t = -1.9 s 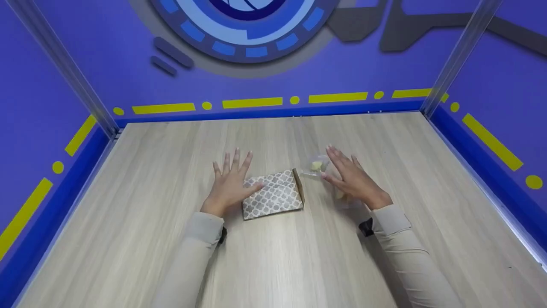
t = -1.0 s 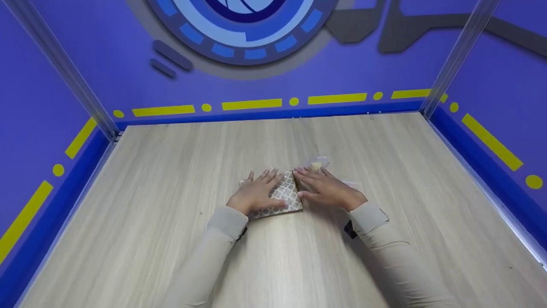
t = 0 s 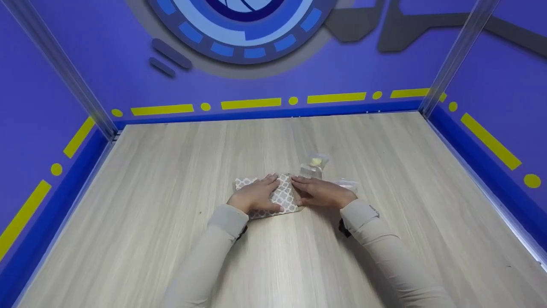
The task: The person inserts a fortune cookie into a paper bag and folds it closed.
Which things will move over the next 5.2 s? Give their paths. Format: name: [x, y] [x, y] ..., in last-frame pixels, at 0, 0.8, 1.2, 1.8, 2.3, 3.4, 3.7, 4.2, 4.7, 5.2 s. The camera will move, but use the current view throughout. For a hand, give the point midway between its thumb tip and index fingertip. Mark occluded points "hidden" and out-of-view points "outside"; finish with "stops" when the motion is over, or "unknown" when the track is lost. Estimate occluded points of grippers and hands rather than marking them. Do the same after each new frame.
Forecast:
left hand: [284, 198] [288, 198] [287, 198] [288, 197] [289, 194] [292, 199] [295, 199] [290, 201] [290, 200] [286, 198]

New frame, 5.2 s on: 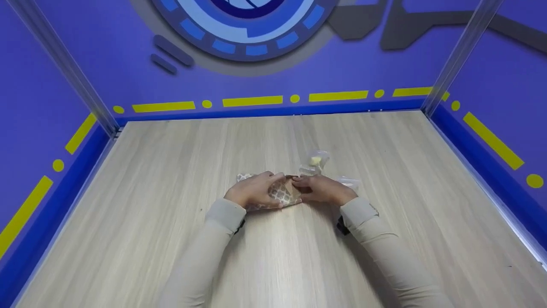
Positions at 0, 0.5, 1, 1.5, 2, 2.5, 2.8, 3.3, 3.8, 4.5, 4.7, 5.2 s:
fortune cookie in clear wrapper: [352, 184] [352, 184] [352, 184] [352, 184] [352, 184] [352, 184] [345, 195] [346, 195] [338, 190] [331, 185] [329, 185] [323, 183]
right hand: [298, 194] [299, 194] [301, 194] [307, 188] [320, 181] [334, 178] [339, 180] [345, 182] [345, 179] [345, 176] [344, 175] [340, 173]

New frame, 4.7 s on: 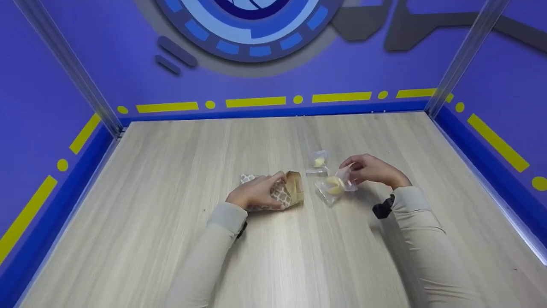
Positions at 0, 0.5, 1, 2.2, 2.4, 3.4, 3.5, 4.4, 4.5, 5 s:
fortune cookie in clear wrapper: [335, 186] [330, 183] [325, 179] [308, 180] [307, 180] [297, 183] [296, 183] [294, 185] stops
right hand: [348, 176] [344, 174] [338, 172] [324, 172] [323, 173] [312, 176] [311, 176] [304, 181] [303, 182] [300, 184]

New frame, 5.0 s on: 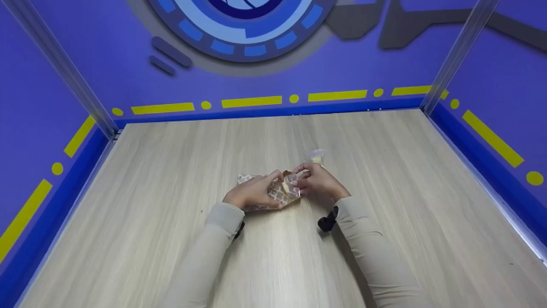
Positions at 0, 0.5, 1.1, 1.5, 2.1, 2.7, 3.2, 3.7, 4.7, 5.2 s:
right hand: [297, 183] [296, 184] [292, 186] [289, 186] [296, 177] [295, 168] [291, 167] [285, 168] [293, 167] [301, 169]

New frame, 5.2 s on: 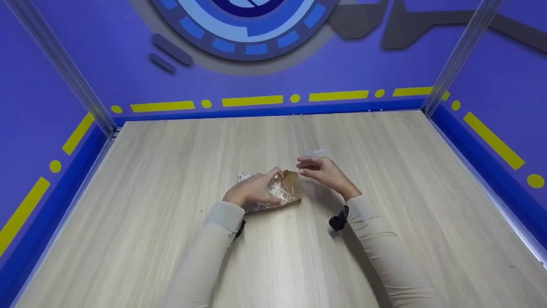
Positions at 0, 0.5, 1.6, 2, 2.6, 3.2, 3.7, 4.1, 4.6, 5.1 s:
fortune cookie in clear wrapper: [317, 154] [317, 154] [313, 164] [315, 166] [318, 165] [320, 165] [322, 160] [322, 157] [318, 156] [312, 158]
right hand: [302, 169] [308, 168] [313, 170] [315, 170] [321, 173] [325, 169] [329, 160] [331, 157] [329, 156] [323, 159]

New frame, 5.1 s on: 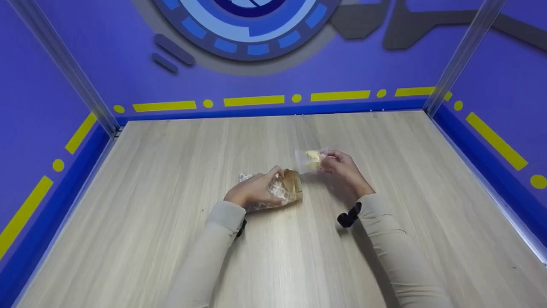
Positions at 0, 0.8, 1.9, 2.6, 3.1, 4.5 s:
fortune cookie in clear wrapper: [313, 158] [306, 169] [301, 179] [295, 180] [292, 180] [287, 181]
right hand: [324, 159] [320, 168] [315, 176] [308, 177] [306, 179] [296, 179]

